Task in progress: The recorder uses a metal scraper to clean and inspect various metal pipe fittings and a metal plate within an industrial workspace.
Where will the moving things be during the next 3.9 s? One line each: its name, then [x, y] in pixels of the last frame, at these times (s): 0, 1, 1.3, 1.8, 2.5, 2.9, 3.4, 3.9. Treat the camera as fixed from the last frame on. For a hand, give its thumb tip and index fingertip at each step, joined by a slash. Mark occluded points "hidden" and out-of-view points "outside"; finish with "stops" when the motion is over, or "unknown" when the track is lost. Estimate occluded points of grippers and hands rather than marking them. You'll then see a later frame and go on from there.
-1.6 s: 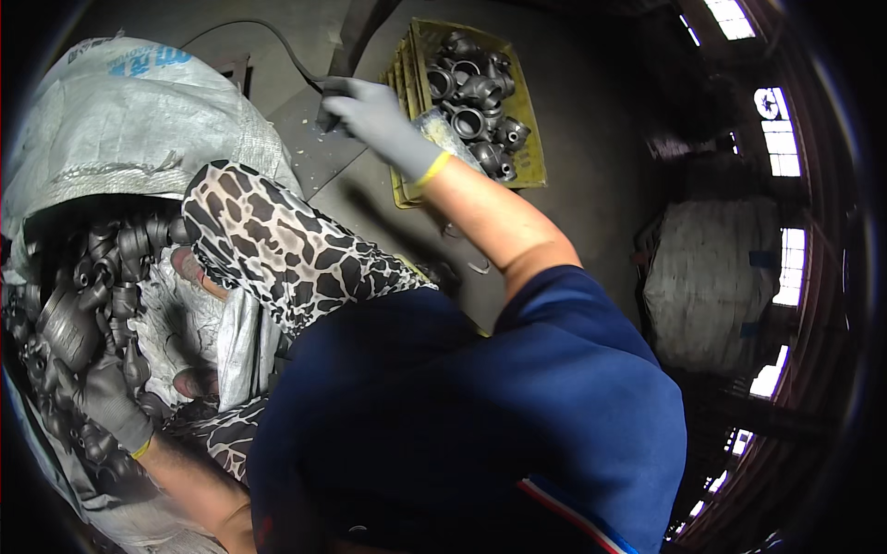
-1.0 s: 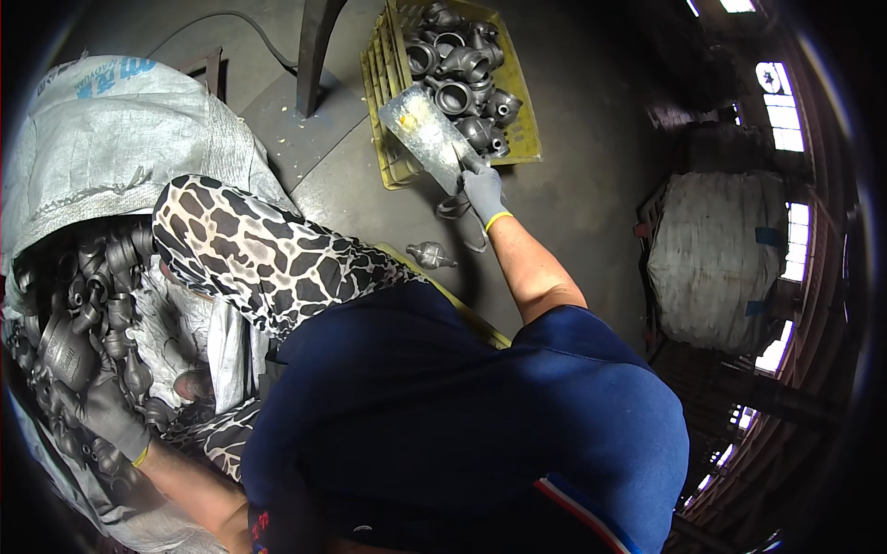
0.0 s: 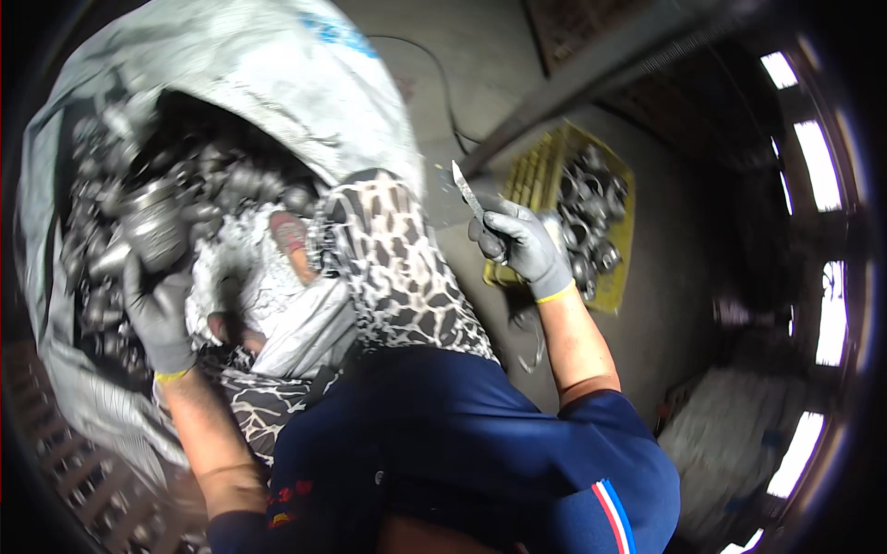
large gray metal pipe fitting: [154, 224] [122, 268] [121, 270] [121, 271] [125, 274] [124, 276] [133, 272] [135, 274]
narrow metal scraper: [473, 204] [166, 231] [167, 241] [173, 234] [177, 244] [179, 241] [172, 248] [168, 250]
left hand: [136, 262]/[150, 225] [136, 286]/[115, 261] [139, 283]/[120, 257] [138, 288]/[119, 261] [139, 289]/[122, 264] [142, 293]/[122, 266] [160, 281]/[107, 277] [164, 286]/[107, 280]
right hand: [493, 215]/[469, 199] [192, 235]/[164, 225] [201, 245]/[158, 234] [198, 232]/[170, 221] [203, 246]/[175, 240] [200, 243]/[168, 234] [190, 249]/[160, 240] [202, 255]/[165, 247]

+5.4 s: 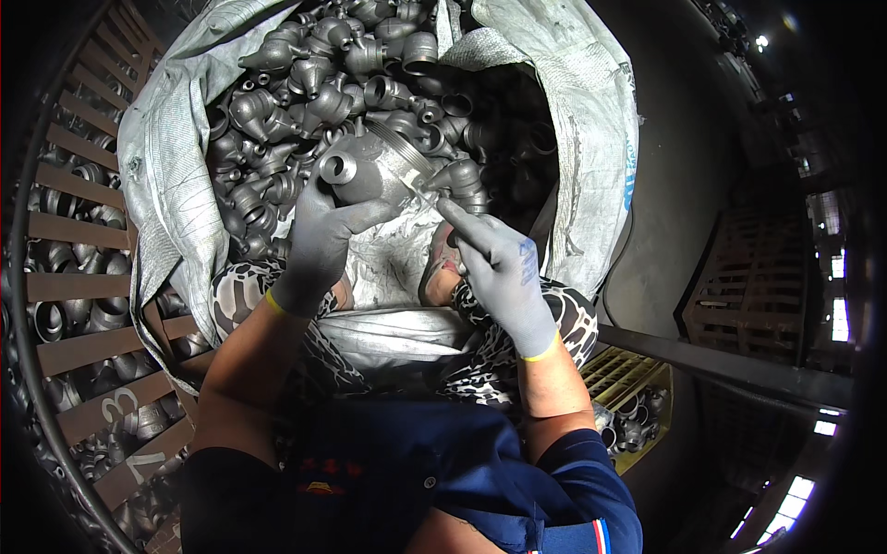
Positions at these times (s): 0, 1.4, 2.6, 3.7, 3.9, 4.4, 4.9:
large gray metal pipe fitting: [376, 166] [407, 192] [432, 278] [377, 159] stops
narrow metal scraper: [434, 206] [503, 189] [471, 203] [422, 203] [416, 205] [426, 206] [416, 217]
left hand: [390, 210]/[384, 153] [413, 237]/[404, 172] [400, 292]/[430, 259] [374, 202]/[389, 156] [375, 202]/[390, 158] [373, 204]/[393, 163] [377, 208]/[397, 171]
right hand: [465, 239]/[449, 201] [450, 210]/[448, 179] [440, 233]/[442, 241] [441, 245]/[432, 202] [435, 248]/[423, 203] [452, 253]/[435, 209] [450, 259]/[432, 219]

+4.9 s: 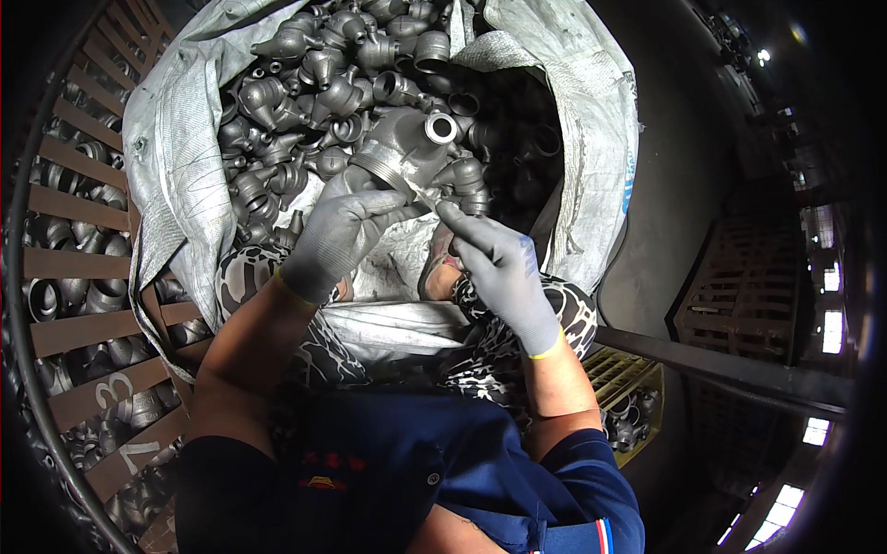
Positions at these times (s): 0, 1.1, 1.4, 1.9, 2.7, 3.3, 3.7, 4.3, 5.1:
large gray metal pipe fitting: [401, 150] [432, 158] [443, 155] [444, 160] [407, 152] stops
narrow metal scraper: [431, 205] [540, 467] [544, 461] [598, 365] [439, 191] [451, 197] [439, 197] [454, 202] [450, 198]
left hand: [397, 193]/[416, 159] [407, 192]/[411, 166] [411, 195]/[415, 171] [412, 200]/[430, 192] [400, 190]/[420, 152] [394, 195]/[415, 154] [396, 192]/[413, 153] [401, 202]/[420, 157] [395, 197]/[414, 152]
right hand: [462, 246]/[447, 208] [537, 468]/[544, 462] [539, 464]/[545, 456] [601, 381]/[593, 357] [453, 228]/[444, 188] [472, 236]/[460, 198] [465, 242]/[445, 197] [487, 233]/[465, 198] [474, 232]/[460, 191]

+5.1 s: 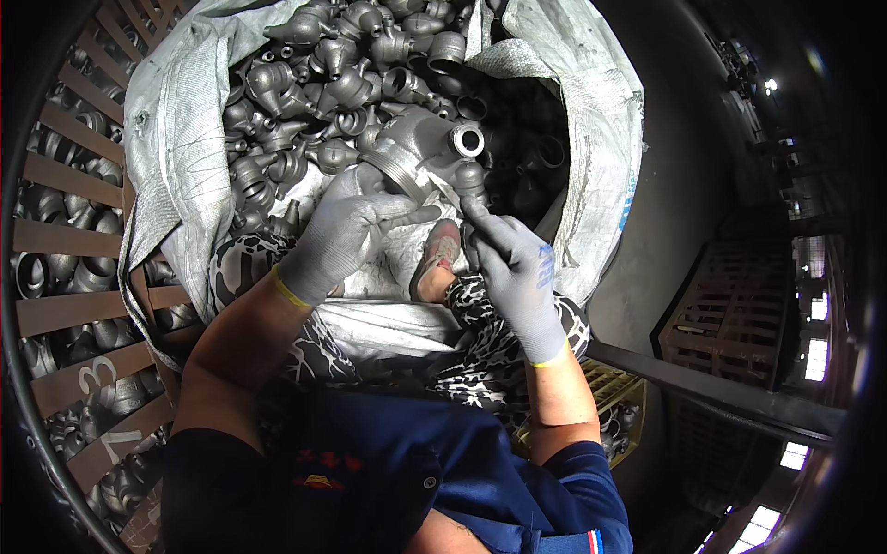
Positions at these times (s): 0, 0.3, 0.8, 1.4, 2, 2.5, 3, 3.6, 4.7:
large gray metal pipe fitting: [417, 152] [417, 152] [416, 152] [410, 152] [406, 149] [412, 151] [412, 152] [410, 153] [394, 165]
narrow metal scraper: [459, 205] [457, 208] [462, 205] [448, 208] [441, 199] [454, 220] [461, 211] [455, 207] [405, 210]
left hand: [404, 199]/[427, 154] [407, 201]/[428, 158] [403, 197]/[427, 150] [403, 199]/[420, 157] [407, 197]/[416, 160] [408, 199]/[424, 155] [404, 201]/[425, 159] [404, 195]/[416, 153] [368, 209]/[386, 196]
right hand: [480, 241]/[470, 198] [474, 245]/[462, 201] [488, 237]/[469, 199] [479, 245]/[461, 204] [461, 255]/[447, 196] [472, 234]/[460, 201] [478, 230]/[463, 204] [469, 236]/[461, 193] [433, 243]/[420, 215]

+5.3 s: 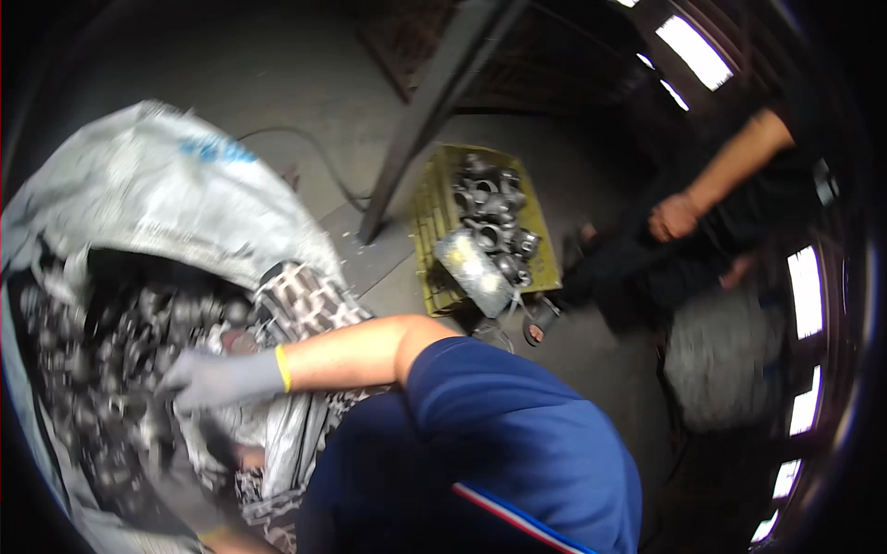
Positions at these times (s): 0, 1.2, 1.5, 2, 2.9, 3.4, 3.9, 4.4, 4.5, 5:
large gray metal pipe fitting: [147, 413] [152, 402] [155, 400] [154, 396] [157, 393] [162, 395] [151, 393] [151, 387] [152, 399] [164, 406]
narrow metal scraper: hidden [141, 352] [143, 354] [143, 347] [147, 325] [155, 350] [152, 334] [148, 313] [153, 342] [137, 373]
left hand: [165, 454]/[153, 432] [148, 416]/[145, 391] [157, 412]/[150, 392] [166, 410]/[154, 391] [150, 420]/[133, 398] [152, 394]/[142, 385] [151, 404]/[131, 388] [131, 415]/[132, 380] [131, 416]/[133, 378] [141, 416]/[134, 396]
right hand: [184, 404]/[163, 393] [163, 392]/[138, 369] [166, 393]/[139, 372] [162, 393]/[136, 366] [158, 377]/[145, 360] [165, 396]/[148, 378] [160, 388]/[142, 367] [157, 374]/[144, 353] [166, 402]/[147, 379] [167, 411]/[137, 362]

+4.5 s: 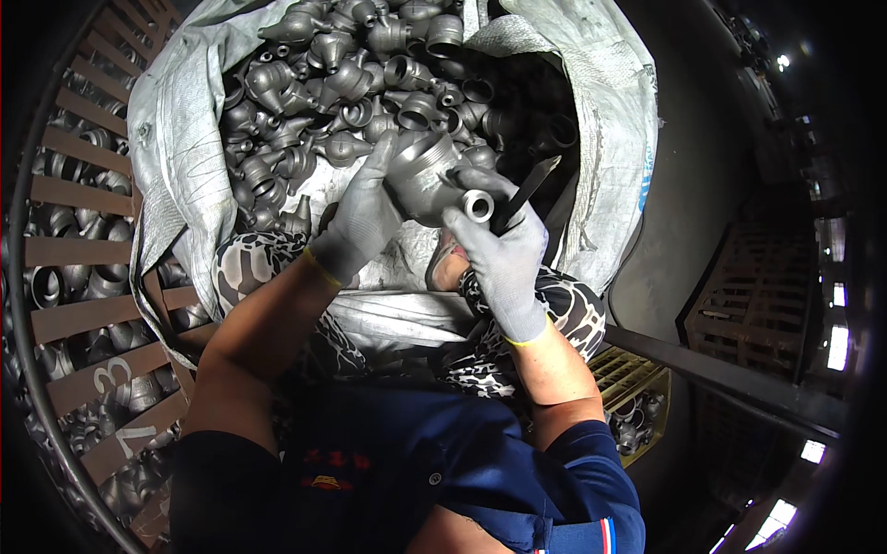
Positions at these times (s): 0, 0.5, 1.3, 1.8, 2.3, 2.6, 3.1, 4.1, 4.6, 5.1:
large gray metal pipe fitting: [428, 177] [416, 189] [417, 186] [414, 192] [413, 177] [449, 188] [428, 167] [395, 131] [396, 137] [394, 143]
narrow metal scraper: [525, 191] [455, 151] [450, 144] [469, 135] [478, 192] [500, 194] [519, 146] [441, 183] [451, 184] [436, 170]
left hand: [381, 138]/[429, 135] [386, 153]/[401, 136] [391, 147]/[392, 128] [383, 149]/[394, 131] [377, 148]/[393, 139] [407, 178]/[414, 152] [419, 193]/[441, 177] [383, 174]/[406, 139] [386, 177]/[408, 137] [384, 174]/[401, 134]
right hand: [450, 211]/[466, 176] [429, 207]/[457, 143] [420, 202]/[428, 142] [447, 172]/[441, 162] [443, 207]/[461, 169] [473, 205]/[483, 173] [493, 181]/[522, 131] [460, 211]/[448, 178] [466, 206]/[452, 178] [451, 211]/[444, 167]

